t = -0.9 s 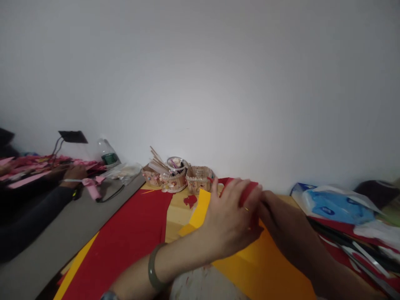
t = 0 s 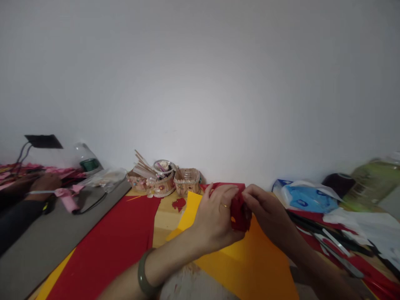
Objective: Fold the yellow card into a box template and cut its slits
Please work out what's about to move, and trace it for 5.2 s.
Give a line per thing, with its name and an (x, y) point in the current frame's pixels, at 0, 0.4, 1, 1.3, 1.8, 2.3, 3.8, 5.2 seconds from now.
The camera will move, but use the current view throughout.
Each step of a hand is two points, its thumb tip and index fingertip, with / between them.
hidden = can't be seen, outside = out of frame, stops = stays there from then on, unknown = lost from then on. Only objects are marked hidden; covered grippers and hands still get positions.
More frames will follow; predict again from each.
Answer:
red cut-out card box template: (238, 208) (237, 206) (237, 200) (231, 192) (223, 188) (225, 190) (229, 193) (231, 196)
left hand: (239, 225)/(242, 189) (242, 221)/(242, 187) (241, 217)/(234, 183) (235, 208)/(228, 178) (229, 204)/(229, 179) (235, 206)/(235, 190) (238, 215)/(231, 194) (243, 220)/(248, 216)
right hand: (243, 193)/(246, 206) (244, 190)/(246, 204) (256, 187)/(261, 200) (231, 204)/(244, 201) (237, 200)/(237, 198) (239, 205)/(231, 195) (248, 201)/(244, 189) (259, 204)/(250, 184)

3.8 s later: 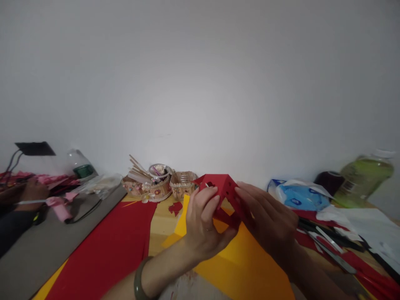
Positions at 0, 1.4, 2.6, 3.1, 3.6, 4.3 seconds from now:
red cut-out card box template: (221, 195) (223, 198) (224, 212) (231, 219) (231, 217) (238, 218)
left hand: (231, 217)/(221, 196) (235, 221)/(240, 217) (225, 218)/(230, 198) (227, 224)/(232, 201) (227, 221)/(232, 199) (227, 225)/(238, 201)
right hand: (240, 203)/(235, 191) (250, 204)/(241, 185) (233, 207)/(228, 209) (241, 206)/(234, 208) (238, 208)/(231, 203) (241, 191)/(244, 191)

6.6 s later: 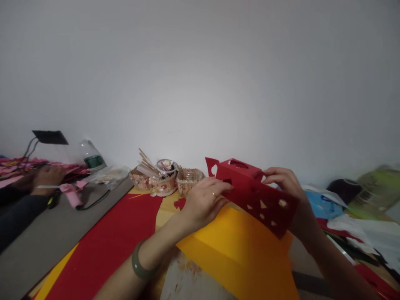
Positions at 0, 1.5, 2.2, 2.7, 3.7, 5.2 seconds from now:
red cut-out card box template: (249, 190) (238, 192) (247, 201) (238, 209) (234, 210) (223, 225)
left hand: (228, 196)/(233, 189) (222, 188)/(217, 180) (218, 186)/(219, 180) (233, 206)/(243, 208) (231, 215)/(229, 220) (221, 231)/(222, 235)

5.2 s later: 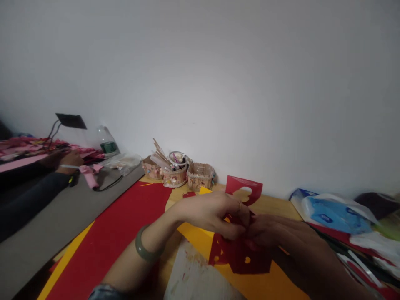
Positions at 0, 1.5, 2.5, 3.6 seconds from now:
red cut-out card box template: (242, 227) (261, 205) (252, 201) (246, 203)
left hand: (240, 232)/(240, 236) (256, 204)/(245, 213) (252, 199)/(232, 210) (254, 200)/(229, 205)
right hand: (257, 234)/(254, 250) (259, 211)/(258, 205) (261, 212)/(256, 218) (261, 216)/(252, 223)

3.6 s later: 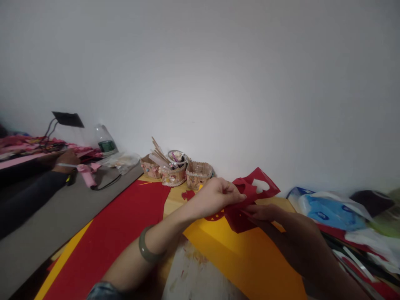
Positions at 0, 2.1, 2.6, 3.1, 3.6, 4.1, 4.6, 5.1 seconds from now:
red cut-out card box template: (244, 201) (250, 207) (250, 211) (248, 212) (244, 213) (245, 188) (239, 174) (255, 171)
left hand: (252, 197)/(227, 203) (244, 221)/(238, 220) (244, 224)/(236, 221) (246, 227)/(240, 224) (240, 207)/(238, 207) (212, 160)/(206, 168) (202, 153)/(207, 156) (217, 168)/(216, 166)
right hand: (259, 213)/(249, 220) (252, 229)/(257, 249) unknown

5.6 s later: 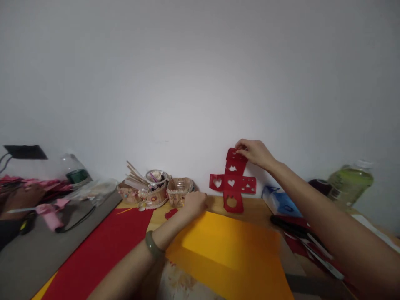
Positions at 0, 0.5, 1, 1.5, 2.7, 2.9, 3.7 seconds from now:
red cut-out card box template: (233, 181) (227, 172) (224, 161) stops
left hand: (211, 202)/(208, 196) (213, 160)/(221, 153) (214, 144)/(222, 132) (212, 147)/(220, 133) (212, 148)/(222, 133) unknown
right hand: (234, 150)/(234, 146) (226, 137)/(228, 134) (227, 127)/(227, 127) (216, 184)/(211, 168) (240, 200)/(235, 192) (245, 202)/(242, 195) (232, 185)/(227, 178)

